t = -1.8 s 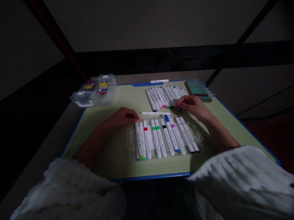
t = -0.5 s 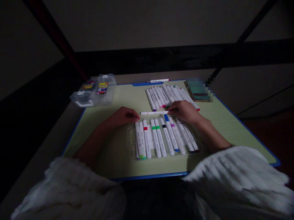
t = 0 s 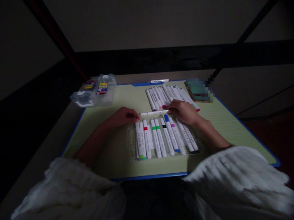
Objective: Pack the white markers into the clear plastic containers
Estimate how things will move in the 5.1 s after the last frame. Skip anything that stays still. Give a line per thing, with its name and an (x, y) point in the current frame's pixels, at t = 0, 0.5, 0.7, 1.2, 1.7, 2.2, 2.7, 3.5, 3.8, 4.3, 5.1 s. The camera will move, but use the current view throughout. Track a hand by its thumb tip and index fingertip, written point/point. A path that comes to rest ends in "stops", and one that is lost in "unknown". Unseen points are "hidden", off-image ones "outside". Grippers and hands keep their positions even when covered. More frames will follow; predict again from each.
white marker with pink end: (155, 112) (155, 112) (155, 112) (154, 111) (155, 109) (159, 110) (170, 108) (184, 135) (183, 136) (181, 136) (180, 135)
right hand: (169, 110)/(167, 110) (169, 111)/(167, 109) (168, 111)/(167, 110) (167, 108)/(165, 109) (168, 108)/(164, 108) (173, 106)/(170, 107) (186, 105)/(184, 106) (192, 149)/(189, 151) (190, 152)/(189, 155) (189, 152)/(187, 154) (188, 153)/(187, 156)

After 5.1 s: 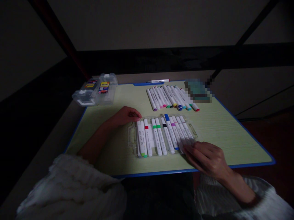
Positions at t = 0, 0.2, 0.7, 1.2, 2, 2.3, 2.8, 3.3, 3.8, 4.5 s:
white marker with green band: (161, 136) (161, 136) (161, 136) (161, 136) (161, 136) (161, 136) (161, 136) (161, 134) (162, 133) (155, 131)
left hand: (140, 121)/(140, 119) (141, 121)/(141, 119) (143, 119)/(143, 121) (148, 116)/(150, 119) (156, 118)/(156, 122) (157, 118)/(156, 122) (157, 117)/(155, 124) (157, 116)/(152, 123) (157, 115)/(156, 119) (152, 112)/(152, 112)
right hand: (187, 151)/(186, 154) (181, 153)/(180, 156) (168, 159)/(167, 165) (170, 160)/(167, 164) (169, 158)/(165, 160) (168, 158)/(166, 161) (169, 157)/(165, 159) stops

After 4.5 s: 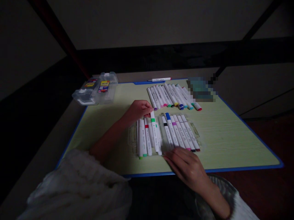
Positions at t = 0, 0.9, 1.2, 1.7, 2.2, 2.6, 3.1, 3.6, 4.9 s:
white marker with green band: (155, 131) (153, 136) stops
white marker with lime end: (141, 139) (141, 139) (141, 139) (141, 139) (141, 139) (141, 139) (141, 137) (157, 134) (163, 134)
left hand: (153, 111)/(152, 112) (150, 118)/(150, 119) (149, 119)/(150, 119) (150, 119)/(150, 120) (149, 116)/(149, 118) (145, 113)/(141, 118) (144, 116)/(139, 122) (154, 117)/(156, 118) (153, 117)/(158, 119)
right hand: (169, 157)/(165, 159) (164, 160)/(158, 151) (163, 160)/(156, 150) (162, 161)/(155, 151) (162, 161)/(157, 154) (145, 163)/(140, 157) (142, 159)/(139, 156) (162, 158)/(157, 155) (169, 159)/(166, 155)

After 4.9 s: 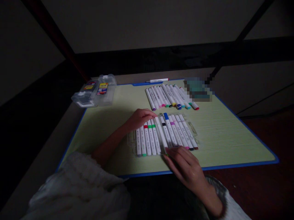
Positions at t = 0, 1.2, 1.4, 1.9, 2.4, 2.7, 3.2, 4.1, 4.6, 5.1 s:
white marker with lime end: (161, 134) (152, 137) (151, 137) (140, 136) stops
left hand: (151, 117)/(157, 119) (151, 121)/(152, 121) (149, 121)/(150, 123) (143, 119)/(146, 120) (157, 113)/(159, 115) (161, 115)/(158, 121) (162, 114)/(158, 120) stops
right hand: (168, 158)/(165, 154) (159, 160)/(153, 154) (159, 161)/(152, 157) (160, 161)/(154, 162) (174, 154)/(171, 151) (172, 154)/(170, 149) (172, 153)/(170, 147) (171, 154)/(172, 146) stops

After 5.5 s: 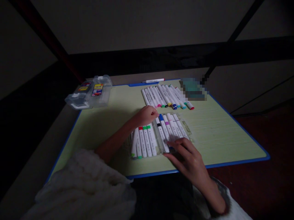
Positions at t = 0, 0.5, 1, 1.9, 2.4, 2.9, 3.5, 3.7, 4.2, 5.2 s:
white marker with black band: (163, 134) (163, 134) (163, 133) (156, 135) stops
left hand: (157, 115)/(156, 119) (157, 114)/(156, 118) (159, 113)/(159, 113) (154, 116)/(155, 117) (152, 119)/(152, 119) (151, 120)/(151, 120) (150, 121)/(151, 120) (150, 121)/(150, 120) (155, 114)/(157, 114) (160, 114)/(164, 118)
right hand: (167, 154)/(167, 144) (167, 154)/(166, 144) (168, 154)/(164, 143) (165, 159)/(159, 149) (164, 159)/(159, 149) (166, 158)/(159, 149) (165, 157)/(159, 149) (166, 157)/(159, 149) (179, 149)/(175, 147) (176, 149)/(175, 151)

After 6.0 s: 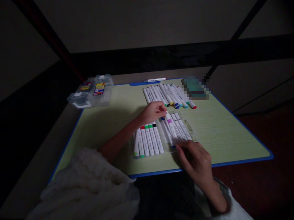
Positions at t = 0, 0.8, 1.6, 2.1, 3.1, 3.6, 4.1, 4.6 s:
white marker with lime end: (137, 138) (137, 138) (137, 138) (137, 138) (137, 138) (137, 136) (152, 136) (159, 130)
white marker with lilac band: (172, 130) (169, 131) (165, 133) stops
left hand: (166, 114)/(165, 113) (165, 111)/(162, 111) (159, 115)/(158, 116) (159, 116)/(157, 117) (158, 117)/(156, 117) (137, 122)/(144, 119) (140, 124)/(143, 122) (145, 121)/(145, 121)
right hand: (179, 148)/(178, 150) (183, 151)/(181, 151) (174, 153)/(169, 147) stops

